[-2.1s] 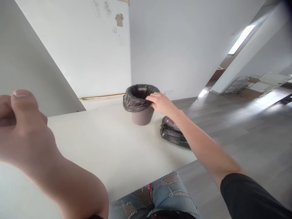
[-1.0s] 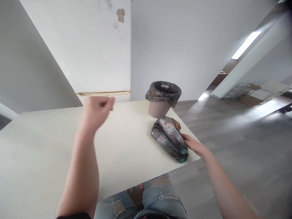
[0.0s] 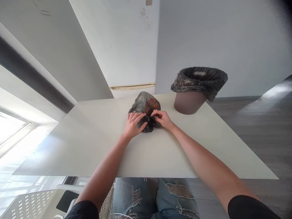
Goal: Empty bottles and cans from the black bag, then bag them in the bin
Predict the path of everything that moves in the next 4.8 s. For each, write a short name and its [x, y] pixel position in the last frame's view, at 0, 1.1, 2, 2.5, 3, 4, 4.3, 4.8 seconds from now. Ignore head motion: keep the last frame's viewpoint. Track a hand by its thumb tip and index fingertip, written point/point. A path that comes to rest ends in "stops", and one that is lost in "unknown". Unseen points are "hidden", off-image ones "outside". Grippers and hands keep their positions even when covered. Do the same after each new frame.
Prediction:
loose black plastic bag: [145, 111] [139, 115] [139, 115] [139, 116] [137, 115] [136, 120] [136, 119] [133, 120]
clear bottle with teal cap: hidden hidden [138, 117] [138, 117] [138, 117] [139, 127] [137, 133] [102, 113]
left hand: [146, 123]/[146, 118] [110, 113]/[109, 116] [118, 110]/[117, 111] [127, 116]/[127, 109] [115, 109]/[121, 105] [114, 111]/[118, 107] [116, 112]/[119, 109] unknown
right hand: [152, 118]/[151, 119] [156, 124]/[157, 129] [156, 116]/[150, 106] [155, 116]/[153, 107] [142, 127]/[134, 124] [139, 131]/[133, 133] [137, 143]/[131, 137] [94, 108]/[90, 93]

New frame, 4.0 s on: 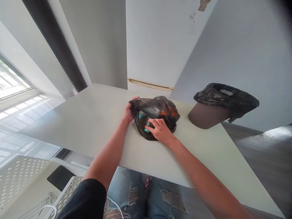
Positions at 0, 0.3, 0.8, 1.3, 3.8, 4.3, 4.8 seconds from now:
loose black plastic bag: [155, 116] [156, 114] [157, 115] [159, 115] hidden hidden [160, 123]
clear bottle with teal cap: [150, 124] [153, 128] [130, 98] [106, 94] [104, 93] stops
clear bottle with teal cap: [142, 114] [142, 114] hidden hidden [149, 121] [123, 113] hidden
right hand: [152, 128]/[146, 127] [155, 138]/[153, 130] [131, 90]/[133, 73] [98, 85]/[104, 81] [147, 123]/[143, 120] [118, 97]/[123, 103] unknown

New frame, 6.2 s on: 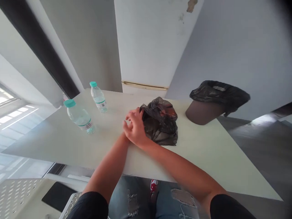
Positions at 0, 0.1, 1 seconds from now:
right hand: [122, 122]/[122, 120] [139, 123]/[140, 125] [159, 118]/[165, 111]

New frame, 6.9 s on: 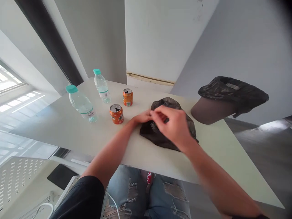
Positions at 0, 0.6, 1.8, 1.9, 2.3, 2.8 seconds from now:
loose black plastic bag: [167, 123] [169, 140] [163, 126] [164, 127] [161, 126] [159, 126]
left hand: [158, 112]/[153, 116] [157, 112]/[157, 110] [155, 107]/[158, 99] [162, 112]/[161, 103] [159, 114]/[156, 105] [158, 115]/[155, 106]
right hand: [152, 113]/[153, 116] [188, 122]/[181, 122] [183, 113]/[178, 115] [183, 113]/[178, 111] [180, 114]/[179, 108] [177, 116]/[178, 110]

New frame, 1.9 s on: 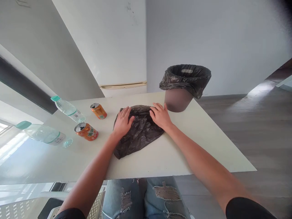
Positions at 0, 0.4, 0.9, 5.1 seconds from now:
loose black plastic bag: [138, 130] [137, 130] [136, 130] [132, 129]

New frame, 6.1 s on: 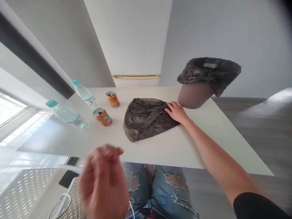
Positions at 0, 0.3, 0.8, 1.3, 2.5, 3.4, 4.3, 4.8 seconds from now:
loose black plastic bag: [148, 118] [148, 118] [148, 118] [147, 118] [154, 117] [142, 129] [149, 130] [156, 131]
left hand: [111, 145]/[117, 142] [122, 144]/[126, 144] [124, 145]/[127, 143] [153, 142]/[155, 148] [142, 140]/[143, 134] [143, 135]/[145, 130] [168, 157]/[168, 138] [171, 171]/[170, 140]
right hand: [165, 107]/[167, 103] [166, 108]/[167, 104] [166, 108]/[167, 103] [174, 105]/[175, 101] [191, 101]/[192, 103] [155, 117]/[154, 110] [151, 115]/[146, 109] [154, 111]/[149, 105]

